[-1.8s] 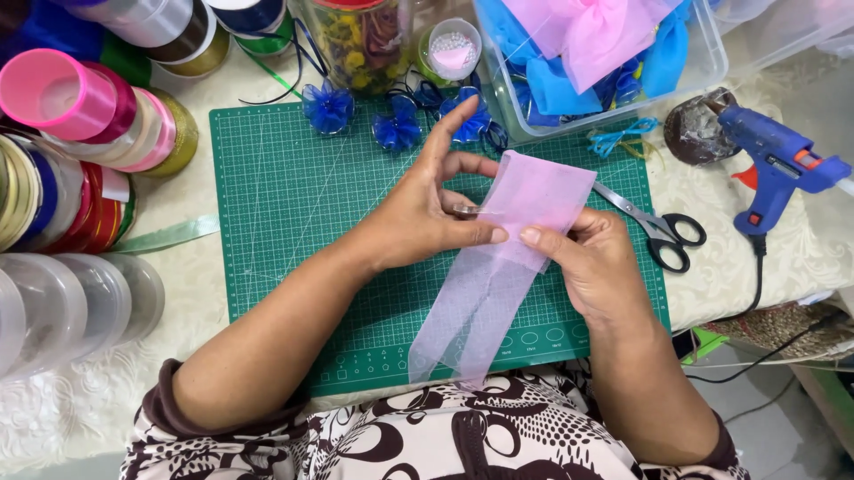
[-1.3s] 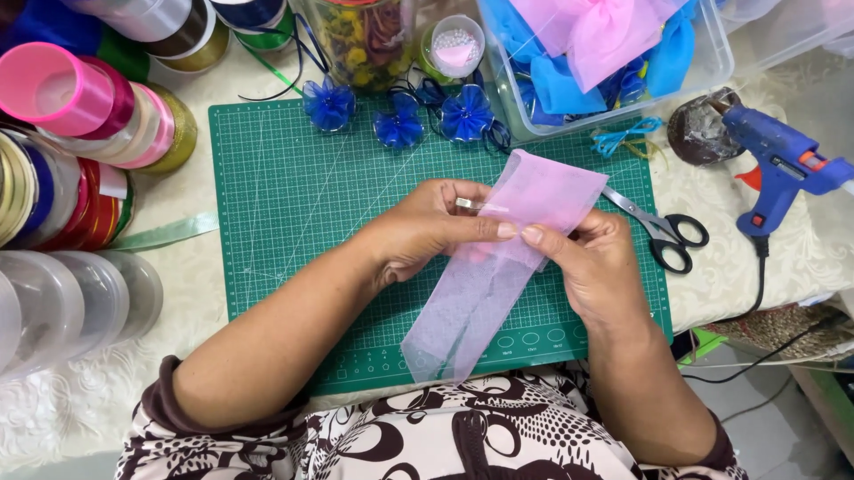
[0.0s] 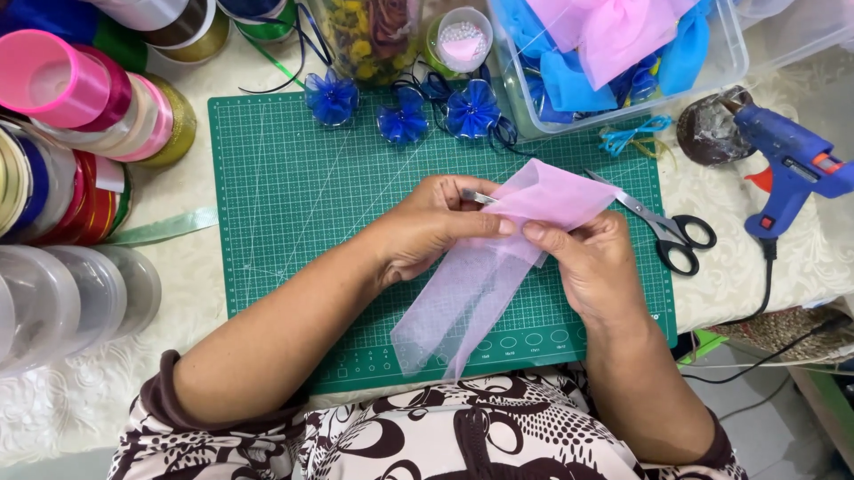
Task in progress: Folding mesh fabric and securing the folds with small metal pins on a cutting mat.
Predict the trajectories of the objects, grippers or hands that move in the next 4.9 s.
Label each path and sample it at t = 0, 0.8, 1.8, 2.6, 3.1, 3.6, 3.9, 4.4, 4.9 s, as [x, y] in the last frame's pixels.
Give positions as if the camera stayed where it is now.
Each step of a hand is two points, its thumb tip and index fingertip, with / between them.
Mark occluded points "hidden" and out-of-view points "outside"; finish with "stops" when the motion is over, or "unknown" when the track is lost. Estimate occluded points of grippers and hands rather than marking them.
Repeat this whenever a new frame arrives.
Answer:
pink mesh fabric: [504, 260] [499, 261] [482, 235] [478, 222] [478, 229] [476, 235] [476, 238] [470, 233] [456, 290]
small metal clip: hidden hidden [547, 218] [547, 215] [542, 213] [538, 214] [536, 215] [524, 211] [514, 296]
small metal clip: [480, 197] [470, 196] [448, 170] [439, 162] [443, 169] [444, 174] [446, 174] [441, 168] [477, 225]
left hand: [514, 232]/[524, 196] [521, 240]/[518, 209] [506, 212]/[506, 186] [497, 202]/[497, 177] [499, 212]/[500, 186] [494, 215]/[499, 191] [493, 216]/[504, 194] [493, 215]/[504, 190] [491, 284]/[506, 272]
right hand: [523, 232]/[535, 201] [522, 232]/[530, 216] [555, 218]/[547, 216] [558, 224]/[554, 219] [555, 220]/[553, 217] [548, 221]/[548, 218] [545, 223]/[546, 221] [545, 228]/[542, 211] [511, 234]/[501, 211]

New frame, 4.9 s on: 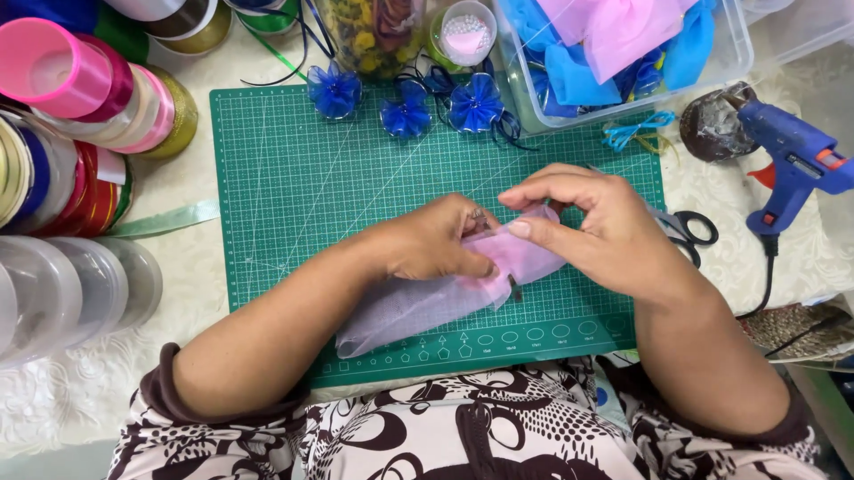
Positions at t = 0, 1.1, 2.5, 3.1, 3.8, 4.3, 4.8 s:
pink mesh fabric: [456, 283] [460, 277] [458, 278] [452, 274] [449, 262] [424, 199] [391, 228]
small metal clip: [515, 289] [517, 293] [511, 297] [506, 290] [506, 275] [495, 192] [419, 171]
small metal clip: [478, 219] [495, 215] [501, 214] [499, 219] [497, 212] [433, 118] [345, 181]
left hand: [491, 278]/[507, 266] [492, 241]/[501, 240] [492, 246]/[496, 250] [485, 235]/[487, 241] [481, 222]/[488, 227] [434, 143]/[440, 144] [390, 222]/[383, 185]
right hand: [513, 226]/[502, 204] [489, 208]/[491, 210] [490, 189]/[498, 193] [488, 196]/[495, 200] [492, 188]/[494, 189] [555, 158]/[489, 134] [484, 202]/[467, 151]

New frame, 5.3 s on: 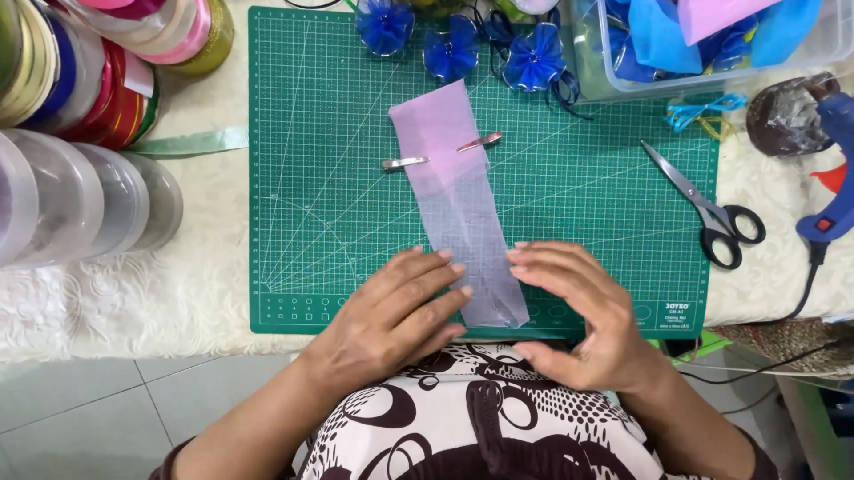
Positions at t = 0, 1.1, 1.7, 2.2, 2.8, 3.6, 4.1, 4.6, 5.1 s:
small metal clip: [479, 143] [479, 143] [479, 143] [479, 143] [479, 143] [479, 143] [479, 143] [479, 172] [478, 171]
small metal clip: [404, 163] [404, 163] [404, 163] [404, 163] [404, 163] [404, 163] [404, 163] [404, 191] [406, 186]
left hand: [471, 326]/[475, 293] [480, 360]/[493, 285] [481, 299]/[463, 215] [474, 285]/[493, 261] [480, 342]/[481, 285] [490, 306]/[499, 290] [480, 284]/[486, 279] [467, 246]/[474, 240] [424, 237]/[440, 198]
right hand: [506, 348]/[511, 273] [496, 307]/[499, 302] [496, 311]/[494, 300] [501, 305]/[499, 303] [503, 314]/[502, 311] [502, 322]/[499, 315] [506, 291]/[507, 265] [490, 231]/[485, 232] [484, 261]/[477, 248]

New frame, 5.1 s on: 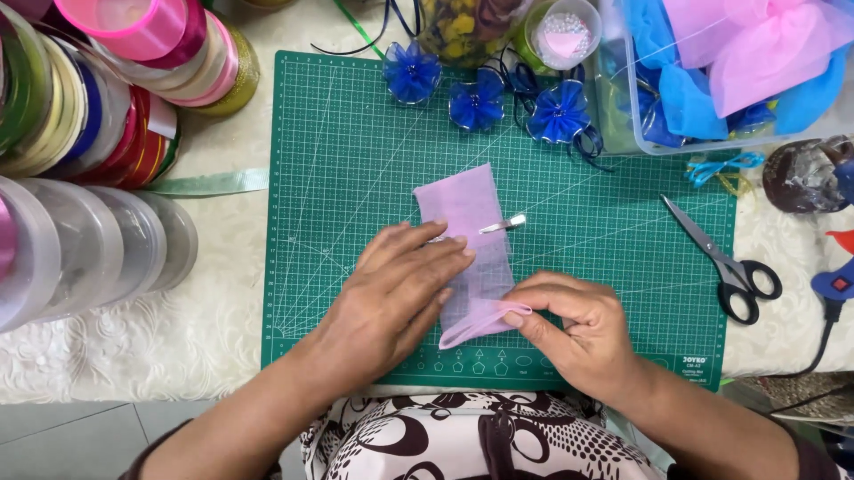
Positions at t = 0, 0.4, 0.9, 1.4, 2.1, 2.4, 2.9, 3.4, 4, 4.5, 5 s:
pink mesh fabric: [468, 253] [470, 253] [466, 248] [466, 246] [466, 245] [466, 246] [465, 244] stops
left hand: [446, 294]/[466, 258] [459, 327]/[482, 283] [438, 299]/[431, 292] [442, 260]/[433, 228] [439, 263]/[433, 262] [437, 259]/[430, 258] [431, 256]/[426, 251] [481, 314]/[485, 272] [476, 321]/[498, 263] stops
right hand: [506, 319]/[498, 304] [502, 283]/[492, 267] [489, 254]/[482, 254] [494, 248]/[480, 251] [489, 248]/[497, 237] [492, 245]/[501, 234] [489, 241]/[500, 234] [488, 241]/[501, 231] [498, 234]/[508, 224] [510, 222]/[509, 209] [509, 223]/[510, 213]

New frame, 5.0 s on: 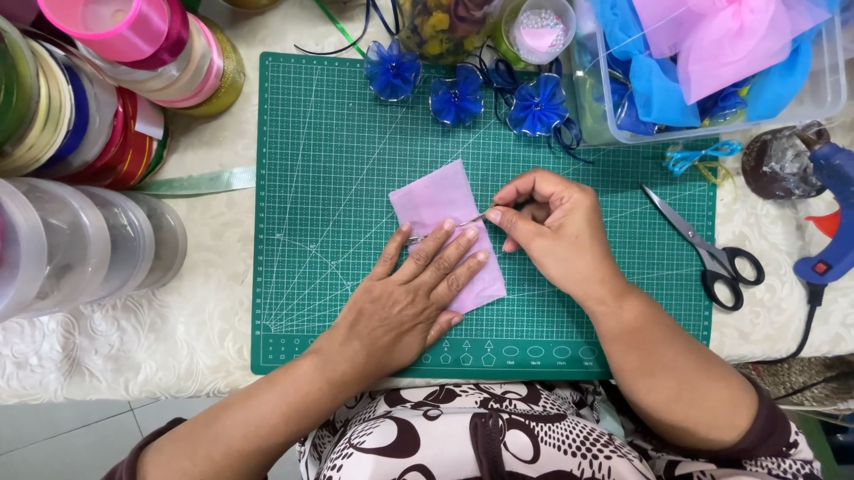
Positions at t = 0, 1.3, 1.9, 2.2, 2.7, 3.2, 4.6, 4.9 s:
left hand: [464, 316]/[484, 254] [466, 316]/[487, 255] [466, 315]/[488, 255] [466, 316]/[486, 255] [464, 324]/[460, 272] [457, 356]/[454, 290] [397, 248]/[393, 246] [400, 248]/[394, 242]
right hand: [495, 215]/[495, 205] [507, 216]/[514, 208] [506, 210]/[514, 189] [484, 229]/[471, 226] [482, 232]/[471, 238] [485, 253]/[471, 241] [439, 286]/[418, 255] [441, 286]/[418, 255]

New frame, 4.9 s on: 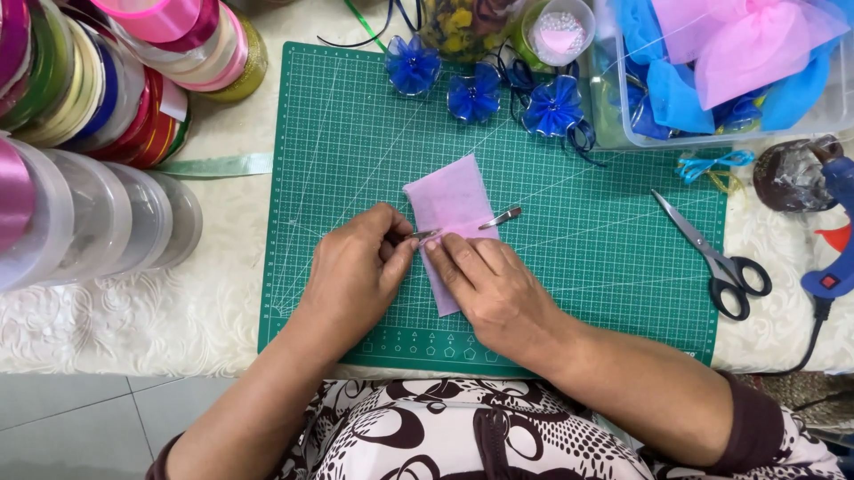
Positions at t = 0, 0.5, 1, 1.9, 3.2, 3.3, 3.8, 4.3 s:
small metal clip: [420, 235] [423, 233] [419, 239] [409, 246] [402, 250] [401, 250] [402, 257] [403, 262]
left hand: [412, 240]/[406, 234] [408, 235]/[411, 231] [398, 235]/[396, 218] [388, 243]/[391, 225] [378, 249]/[382, 231] [378, 250]/[382, 230] [379, 258]/[381, 235] [382, 262]/[384, 239]
right hand: [452, 279]/[429, 247] [450, 280]/[430, 244] [452, 276]/[433, 244] [454, 274]/[434, 244] [453, 274]/[433, 246] [453, 274]/[431, 243] [448, 262]/[430, 250] [427, 240]/[427, 236]

